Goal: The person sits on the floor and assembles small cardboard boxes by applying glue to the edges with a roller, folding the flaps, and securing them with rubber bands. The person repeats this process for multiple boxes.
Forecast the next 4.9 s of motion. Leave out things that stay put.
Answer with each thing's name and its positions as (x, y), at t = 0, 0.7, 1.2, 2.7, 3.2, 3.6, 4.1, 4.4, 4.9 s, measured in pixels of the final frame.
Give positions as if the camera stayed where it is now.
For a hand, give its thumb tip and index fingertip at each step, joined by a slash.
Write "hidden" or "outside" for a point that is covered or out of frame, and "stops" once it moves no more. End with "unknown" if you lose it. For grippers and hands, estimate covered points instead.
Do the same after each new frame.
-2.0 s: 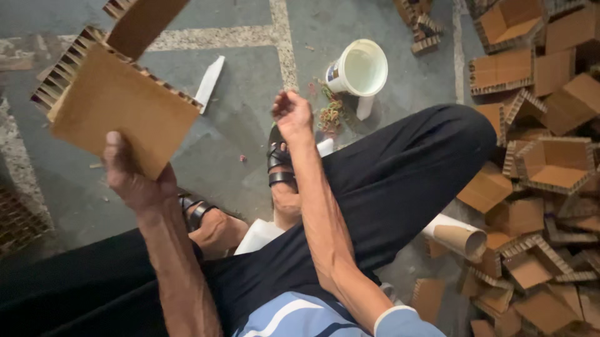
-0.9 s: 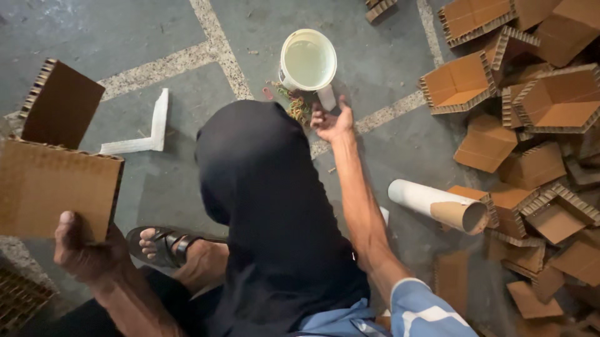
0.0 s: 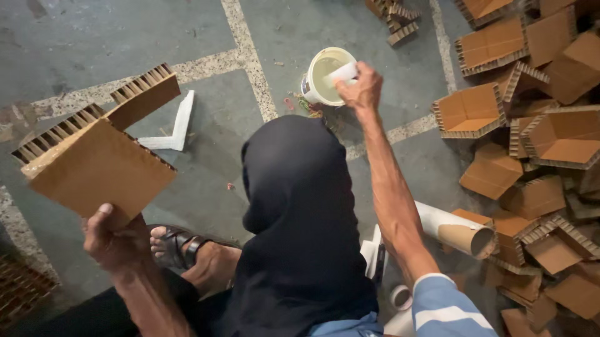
folding honeycomb cardboard box piece: (101, 159) (108, 173) (55, 214) (12, 240) outside outside (59, 193) (22, 223) (5, 221)
white foam glue roller: (343, 74) (391, 70) hidden (103, 151) (158, 156) (157, 201) (152, 141) (144, 149) (170, 221)
left hand: (103, 208)/(98, 197) (81, 197)/(95, 168) (89, 211)/(89, 177) (109, 205)/(112, 188) (53, 230)/(72, 199) (37, 246)/(84, 201) (108, 197)/(114, 184) (95, 201)/(111, 189) (84, 201)/(101, 193)
right hand: (336, 77)/(349, 69) (406, 68)/(393, 71) unknown

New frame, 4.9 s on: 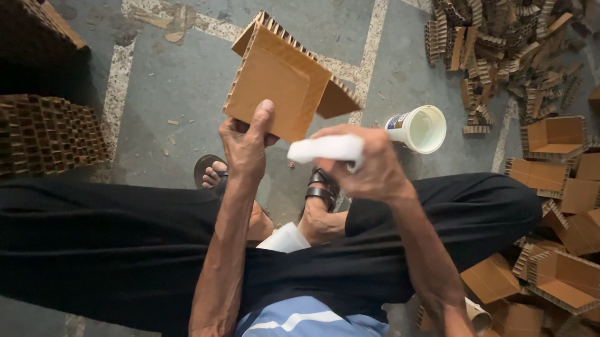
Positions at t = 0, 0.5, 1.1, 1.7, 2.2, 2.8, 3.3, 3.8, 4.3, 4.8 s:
folding honeycomb cardboard box piece: (279, 80) (274, 80) (260, 42) (241, 100) (231, 103) (243, 101) (255, 112) (253, 108) (249, 109) (262, 101)
white foam glue roller: (326, 150) (329, 113) (425, 102) (349, 110) (387, 103) (278, 75) (255, 69) (275, 98) (254, 84) (379, 94)
left hand: (266, 103)/(270, 106) (265, 105)/(268, 106) (235, 61)/(238, 55) (247, 141)/(218, 154) (235, 145)/(222, 159) (260, 142)/(242, 149) (253, 123)/(234, 93) (256, 124)/(230, 95) (251, 125)/(226, 93) (248, 120)/(224, 91)
right hand: (319, 156)/(318, 135) (321, 121)/(320, 101) (412, 107)/(417, 94) (341, 114)/(344, 114) (375, 107)/(379, 103) (274, 83)/(284, 72) (254, 77)/(263, 72) (270, 103)/(276, 97) (250, 87)/(257, 78) (375, 103)/(369, 97)

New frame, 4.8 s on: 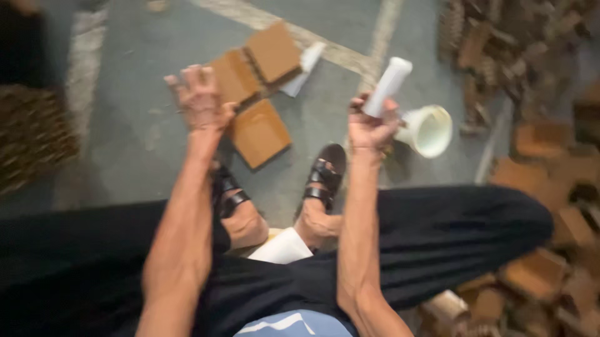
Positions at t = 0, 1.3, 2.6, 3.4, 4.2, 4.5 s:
folding honeycomb cardboard box piece: (253, 89) (249, 78) (225, 93) (230, 106) (233, 109) (249, 102)
white foam glue roller: (387, 87) (382, 114) stops
left hand: (234, 107)/(205, 71) (227, 97)/(190, 59) (220, 64)/(194, 34) (234, 99)/(250, 78) (243, 97)/(242, 71) (243, 86)/(233, 61)
right hand: (382, 98)/(375, 90) (306, 110)/(307, 121) (258, 121)/(266, 93) (254, 121)/(264, 93) (243, 117)/(258, 81) (267, 105)/(281, 77)

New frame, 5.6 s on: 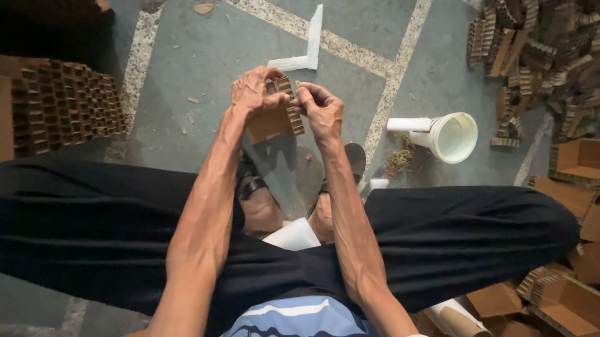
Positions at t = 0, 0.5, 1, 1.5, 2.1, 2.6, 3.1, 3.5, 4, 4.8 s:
folding honeycomb cardboard box piece: (275, 114) (264, 122) (266, 119) (266, 119) (266, 119) (266, 119) (265, 116) (249, 98) (270, 107) (272, 109)
yellow rubber band: (298, 87) (294, 90) hidden hidden (277, 93) (267, 123) hidden hidden hidden hidden
left hand: (283, 99)/(280, 76) (290, 93)/(290, 83) (266, 93)/(265, 90) (294, 96)/(297, 87) (260, 89)/(256, 88) (223, 118)/(224, 92) (222, 123)/(220, 112) (285, 118)/(276, 54) (273, 137)/(265, 69) (267, 138)/(262, 69)
right hand: (304, 90)/(301, 87) (298, 92)/(294, 88) (326, 84)/(329, 77) (307, 92)/(302, 87) (328, 85)/(307, 98) (306, 70)/(297, 83) (299, 86)/(301, 118) (293, 87)/(295, 109) (275, 94)/(296, 116) (274, 176)/(283, 158)

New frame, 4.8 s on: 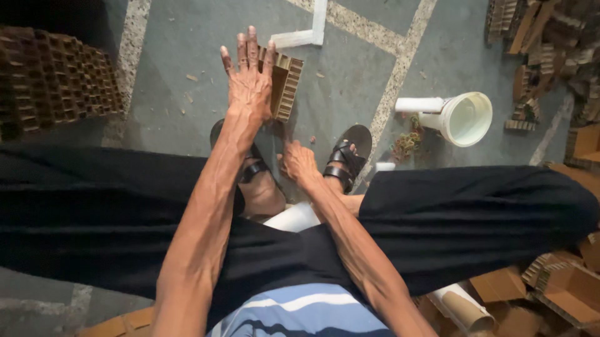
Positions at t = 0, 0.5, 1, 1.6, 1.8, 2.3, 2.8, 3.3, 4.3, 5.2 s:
folding honeycomb cardboard box piece: (277, 86) (275, 89) (269, 103) (266, 107) (258, 114) (253, 130) (257, 137) (269, 143) (275, 145) (275, 145)
L-shaped white foam strip: (316, 35) (316, 35) (321, 49) (336, 44) (294, 66) (148, 187) (224, 154) (254, 158) (253, 164) (261, 160)
yellow rubber band: hidden hidden hidden (269, 102) (253, 101) (249, 118) (257, 125) (273, 133) stops
left hand: (270, 118)/(268, 41) (296, 131)/(252, 56) (299, 139)/(277, 120) (228, 99)/(239, 96) (204, 100)/(230, 94) (206, 111)/(235, 108) (223, 115)/(246, 114) (241, 117)/(251, 118) (250, 120)/(257, 122) (231, 116)/(236, 94)
right hand: (277, 157)/(287, 138) (301, 143)/(306, 141) (311, 58)/(333, 52) (339, 57)/(344, 47) (336, 81)/(325, 43) (323, 153)/(291, 120) (306, 110)/(291, 78) (316, 114)/(317, 70) (318, 118)/(309, 73) (337, 123)/(322, 72)

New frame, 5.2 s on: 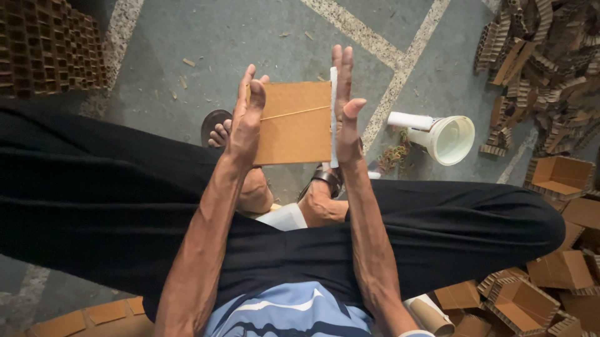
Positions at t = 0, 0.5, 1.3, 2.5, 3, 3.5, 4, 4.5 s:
right hand: (365, 106)/(349, 54) (359, 105)/(345, 55) (359, 102)/(341, 54) (356, 104)/(338, 56) (356, 103)/(337, 57) (353, 104)/(335, 58) (355, 105)/(338, 64) (357, 107)/(339, 65)

